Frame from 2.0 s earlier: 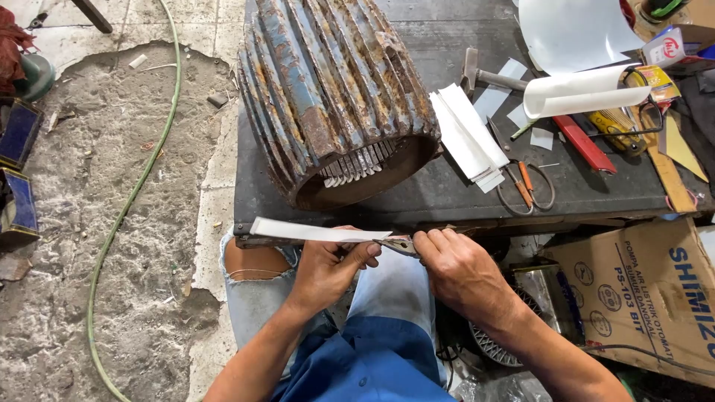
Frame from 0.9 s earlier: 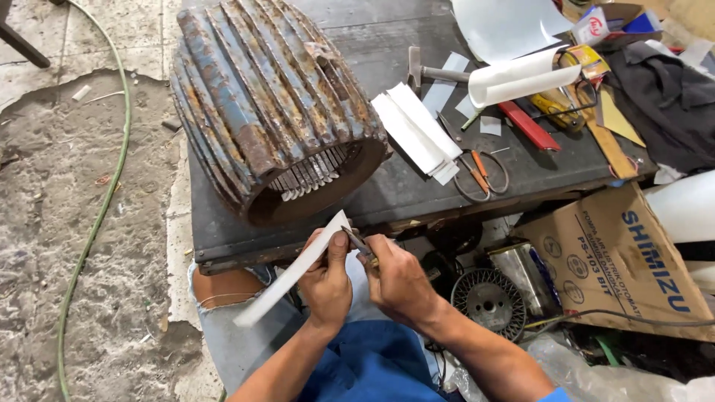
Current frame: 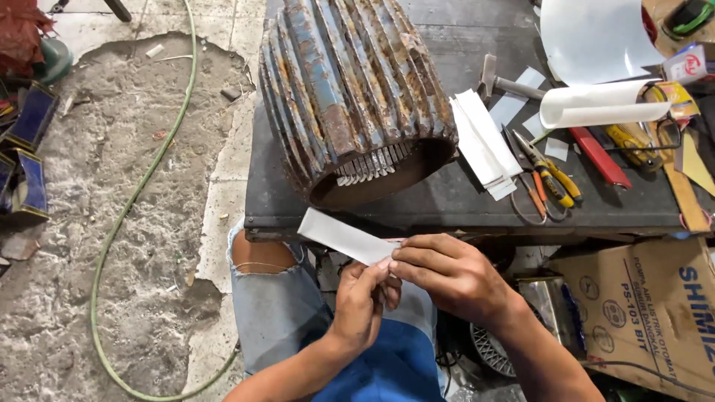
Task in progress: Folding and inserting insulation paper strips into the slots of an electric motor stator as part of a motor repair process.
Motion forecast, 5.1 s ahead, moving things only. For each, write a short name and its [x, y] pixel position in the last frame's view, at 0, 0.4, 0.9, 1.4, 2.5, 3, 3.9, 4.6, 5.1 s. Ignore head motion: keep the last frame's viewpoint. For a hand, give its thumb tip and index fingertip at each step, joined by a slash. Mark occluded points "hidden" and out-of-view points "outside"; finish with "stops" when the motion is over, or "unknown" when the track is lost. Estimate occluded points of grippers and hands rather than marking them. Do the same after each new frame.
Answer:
white insulation paper strip: [352, 240] [396, 286] [378, 254] [325, 283] [389, 241] [315, 245] [394, 235] [382, 208] [395, 170]
left hand: [387, 261]/[392, 286] [401, 291]/[389, 282] [379, 259]/[384, 262] [308, 302]/[301, 304] [391, 251]/[395, 244] [388, 258]/[397, 263] [387, 249]/[381, 239] [358, 218]/[355, 195] [344, 187]/[316, 159]
right hand: [412, 275]/[393, 266] [406, 288]/[406, 285] [381, 252]/[384, 258] [427, 223]/[427, 233] [397, 243]/[390, 244] [391, 254]/[391, 260] [387, 244]/[389, 226] [385, 218]/[391, 218] [389, 173]/[395, 169]

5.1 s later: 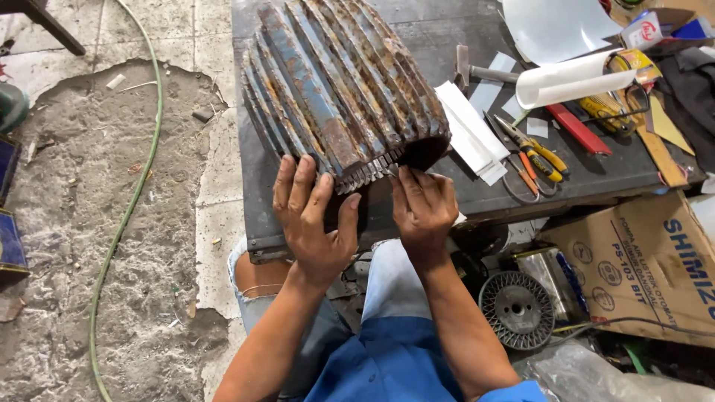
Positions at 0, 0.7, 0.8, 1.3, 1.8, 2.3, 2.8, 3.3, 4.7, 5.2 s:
left hand: [355, 195]/[327, 173] [363, 190]/[330, 175] [361, 191]/[331, 176] [361, 190]/[332, 174] [362, 191]/[332, 176] [357, 183]/[333, 173] [343, 182]/[332, 172] [347, 182]/[333, 172] unknown
right hand: [392, 174]/[398, 169] [397, 168]/[394, 170] [399, 172]/[397, 172] [402, 190]/[404, 186] [409, 189]/[412, 185] [407, 199]/[409, 191] [401, 183]/[406, 186] [399, 183]/[402, 181] [412, 164]/[410, 164] [412, 161]/[409, 165]

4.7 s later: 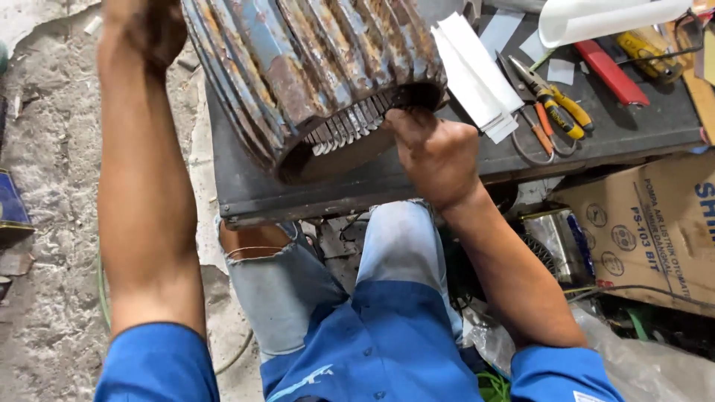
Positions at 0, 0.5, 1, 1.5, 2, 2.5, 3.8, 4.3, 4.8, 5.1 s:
white insulation paper strip: hidden hidden hidden [474, 70] [459, 168] [385, 217] [360, 232] [370, 243] [361, 283] [366, 268]
right hand: [395, 117]/[392, 118] [394, 114]/[390, 118] [431, 125]/[430, 126] [497, 95]/[501, 90] [558, 162]/[535, 168] [393, 220]/[384, 218] [375, 239]/[368, 232] [381, 242]/[373, 246] [384, 239]/[380, 239] [372, 245]/[375, 237]

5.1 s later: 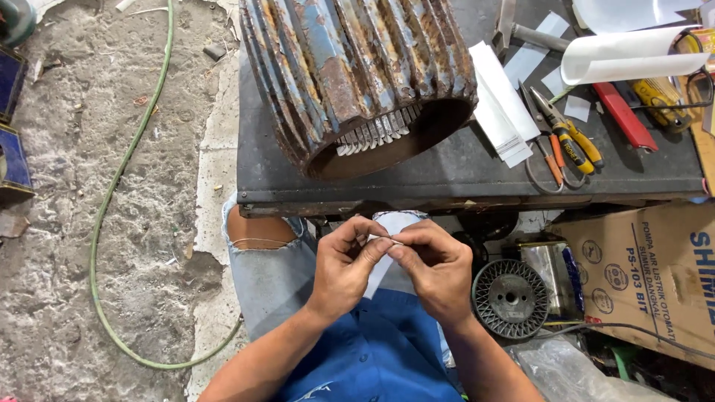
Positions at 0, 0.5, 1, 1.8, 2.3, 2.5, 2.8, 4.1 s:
white insulation paper strip: [380, 268] [364, 251] [392, 234] [388, 237] [387, 239] [386, 236] [389, 240] [392, 286]
left hand: [389, 236]/[389, 233] [326, 221]/[322, 211] [378, 238]/[384, 224] [386, 234]/[391, 232] [395, 240]/[393, 229] [384, 232]/[385, 227] [386, 234]/[385, 233] [397, 259]/[403, 263]
right hand: [388, 247]/[391, 239] [385, 264]/[382, 258] [407, 235]/[403, 229] [399, 248]/[391, 239] [397, 243]/[390, 238] [398, 243]/[393, 234] [397, 245]/[392, 240] [412, 267]/[412, 269]

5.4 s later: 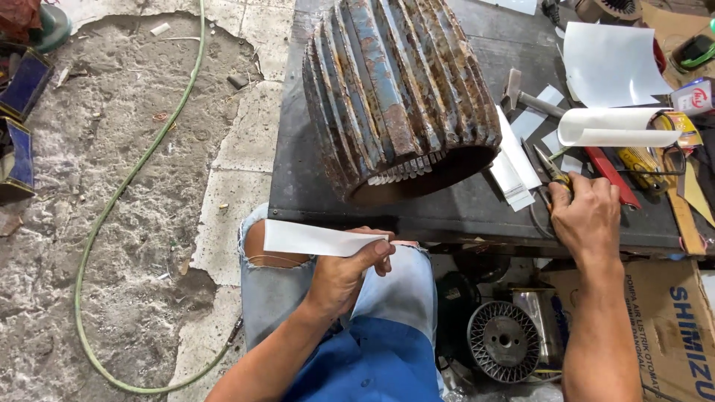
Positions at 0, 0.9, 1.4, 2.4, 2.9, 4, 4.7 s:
white insulation paper strip: [325, 239] [335, 243] [335, 262] [349, 255] [340, 273] [327, 233] [333, 256]
yellow-handled long-nose pliers: [560, 179] [437, 255] [434, 263] [432, 270] [421, 268] [405, 256] [400, 259]
left hand: [387, 245]/[393, 238] [397, 254]/[401, 250] [407, 259]/[405, 261] [421, 260]/[419, 259] [409, 264]/[414, 255] [386, 240]/[385, 253] [390, 240]/[390, 243]
right hand: [557, 183]/[572, 173] [458, 257]/[444, 225] [460, 268]/[445, 251] [449, 282]/[435, 266] [436, 279]/[426, 263] [418, 264]/[407, 244] [390, 262]/[393, 246]

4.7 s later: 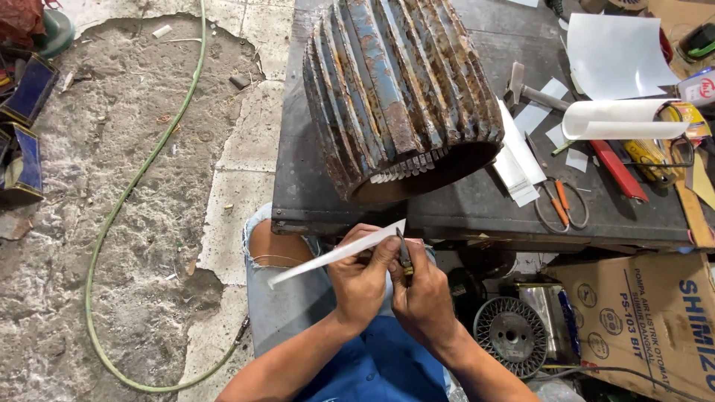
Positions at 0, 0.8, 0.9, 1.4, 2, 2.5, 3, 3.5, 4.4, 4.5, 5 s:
white insulation paper strip: [337, 255] [346, 252] [348, 247] [371, 223] [436, 267] [387, 261] [374, 240] [357, 225] [355, 239] [355, 244] [353, 236]
yellow-handled long-nose pliers: [404, 257] [424, 258] [424, 258] [467, 255] [516, 253] [494, 258] [482, 251] [457, 246] [443, 250] [442, 252] [437, 254]
left hand: [394, 238]/[393, 241] [410, 245]/[412, 246] [412, 245]/[412, 247] [416, 264]/[418, 261] [444, 321]/[457, 242] [440, 252]/[447, 247] [439, 263]/[441, 252] [414, 245]/[415, 235] [425, 248]/[425, 247] [425, 251]/[427, 246] [417, 250]/[416, 249]
right hand: [394, 260]/[397, 244] [415, 267]/[413, 246] [413, 267]/[413, 247] [447, 266]/[445, 228] [477, 254]/[487, 246] [451, 263]/[465, 245] [447, 259]/[451, 241] [476, 250]/[461, 225] [471, 260]/[460, 254] [471, 260]/[457, 254] [471, 266]/[454, 262]

